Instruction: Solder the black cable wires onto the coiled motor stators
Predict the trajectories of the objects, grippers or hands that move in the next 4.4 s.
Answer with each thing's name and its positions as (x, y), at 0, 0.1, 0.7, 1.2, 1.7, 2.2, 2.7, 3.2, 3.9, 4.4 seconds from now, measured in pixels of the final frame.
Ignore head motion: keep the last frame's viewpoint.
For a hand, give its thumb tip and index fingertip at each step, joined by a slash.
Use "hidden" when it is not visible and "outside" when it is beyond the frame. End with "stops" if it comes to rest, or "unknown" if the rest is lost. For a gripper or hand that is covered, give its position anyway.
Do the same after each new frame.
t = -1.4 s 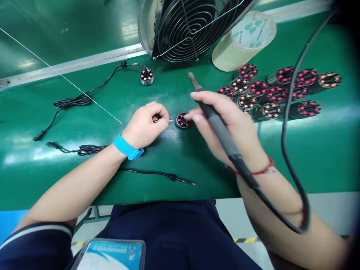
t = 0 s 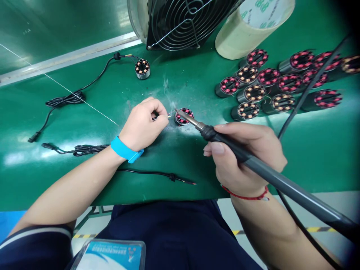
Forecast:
soldering iron: (247, 159) (245, 154) (196, 117) (197, 116) (197, 120) (201, 117) (203, 124) (197, 117) (250, 166) (247, 163)
thin silver solder wire: (93, 108) (93, 108) (91, 107) (87, 102) (86, 101) (89, 93) (86, 97) (88, 100) (96, 103) (97, 104)
left hand: (159, 118)/(164, 122) (159, 118)/(164, 122) (159, 118)/(164, 121) (167, 116)/(167, 119) (168, 115)/(169, 118) (169, 119)/(175, 120) (159, 121)/(165, 123) stops
right hand: (206, 144)/(212, 129) (203, 140)/(208, 122) (176, 120)/(172, 94) (179, 118)/(174, 94) (176, 121)/(175, 96) (179, 120)/(179, 94) (184, 123)/(176, 100) (178, 117)/(172, 94) (205, 149)/(216, 136) (205, 147)/(212, 136)

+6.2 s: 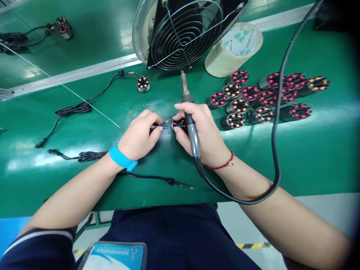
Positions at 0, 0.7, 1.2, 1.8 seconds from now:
soldering iron: (191, 126) (189, 131) (182, 129) (213, 127)
thin silver solder wire: (96, 110) (95, 119) (90, 116) (56, 87)
pink-coiled motor stator: (179, 125) (177, 128) (171, 128) (140, 92)
left hand: (158, 128)/(161, 127) (166, 127)/(164, 130) (164, 125)/(163, 131) (148, 102)/(139, 84)
right hand: (177, 128)/(171, 109) (175, 132)/(169, 113) (172, 126)/(163, 116) (192, 122)/(191, 103)

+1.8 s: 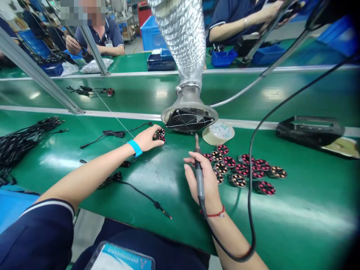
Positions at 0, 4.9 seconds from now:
pink-coiled motor stator: (160, 135) (133, 95)
left hand: (163, 143)/(161, 130) (136, 100)/(134, 97)

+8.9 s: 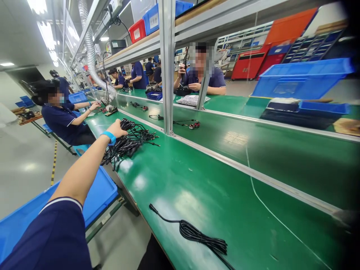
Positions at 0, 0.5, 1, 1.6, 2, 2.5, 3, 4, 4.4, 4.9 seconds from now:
thin silver solder wire: hidden hidden outside outside outside (356, 255) outside outside outside (282, 205)
bunch of black cables: (125, 126) (143, 107) (226, 190) (209, 196) (202, 209) (199, 216) (212, 211) (213, 206) (220, 209) (221, 208)
left hand: (127, 134)/(121, 124) (149, 123)/(144, 105) (263, 240)/(252, 194) (232, 227)/(233, 197) (220, 219)/(230, 199) (206, 212)/(214, 210) (235, 212)/(234, 206) outside outside outside

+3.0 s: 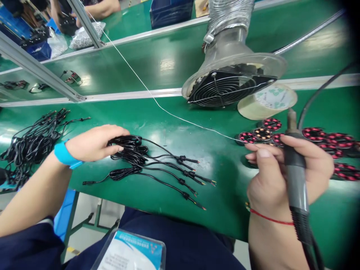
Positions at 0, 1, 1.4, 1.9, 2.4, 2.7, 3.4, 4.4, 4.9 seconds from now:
soldering iron: (296, 176) (298, 176) (300, 181) (229, 166) (257, 151) (232, 157) (215, 155) (222, 158) (225, 153)
thin silver solder wire: (183, 120) (181, 118) (185, 126) (142, 119) (137, 119) (133, 121) (135, 123) (152, 111) (143, 120)
pink-coiled motor stator: (246, 138) (246, 138) (246, 138) (246, 138) (243, 138) (213, 145) (202, 146) (209, 148) (211, 145)
left hand: (123, 146)/(130, 139) (175, 149)/(174, 147) (178, 156)/(173, 156) (202, 152)/(192, 156) (197, 143)/(192, 149) (195, 140)/(192, 144) (192, 140)/(191, 144) (201, 148)/(201, 151) (196, 141)/(192, 144)
right hand: (255, 150)/(283, 140) (266, 148)/(286, 138) (262, 151)/(280, 139) (220, 155)/(213, 143) (248, 145)/(241, 128) (223, 152)/(217, 133) (199, 153)/(202, 135) (199, 153)/(208, 135) (201, 149)/(214, 131)

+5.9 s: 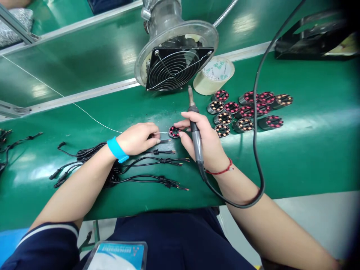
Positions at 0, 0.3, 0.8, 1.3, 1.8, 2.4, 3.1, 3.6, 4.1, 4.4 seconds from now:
soldering iron: (196, 137) (196, 140) (199, 143) (199, 143) (198, 141) (197, 139) (202, 139) (198, 139) (199, 140) (196, 141)
thin silver solder wire: (101, 124) (95, 122) (93, 122) (92, 124) (99, 121) (103, 119) (101, 120) (101, 121) (106, 121) (96, 127)
coiled black cable: (99, 147) (93, 146) (91, 147) (94, 147) (95, 146) (95, 146) (93, 147) (96, 147) stops
left hand: (158, 141)/(156, 143) (164, 142)/(161, 144) (164, 141)/(165, 137) (166, 140)/(170, 134) (168, 129)/(163, 139) (168, 135)/(157, 145) (162, 137)/(164, 141) (164, 140)/(166, 145) (171, 134)/(163, 144) (171, 141)/(167, 145)
right hand: (180, 134)/(179, 116) (174, 139)/(180, 118) (174, 144)/(181, 120) (175, 145)/(182, 123) (174, 140)/(181, 119) (173, 140)/(184, 119) (177, 134)/(186, 116) (173, 138)/(183, 117) (171, 141)/(186, 117) (172, 141)/(180, 123)

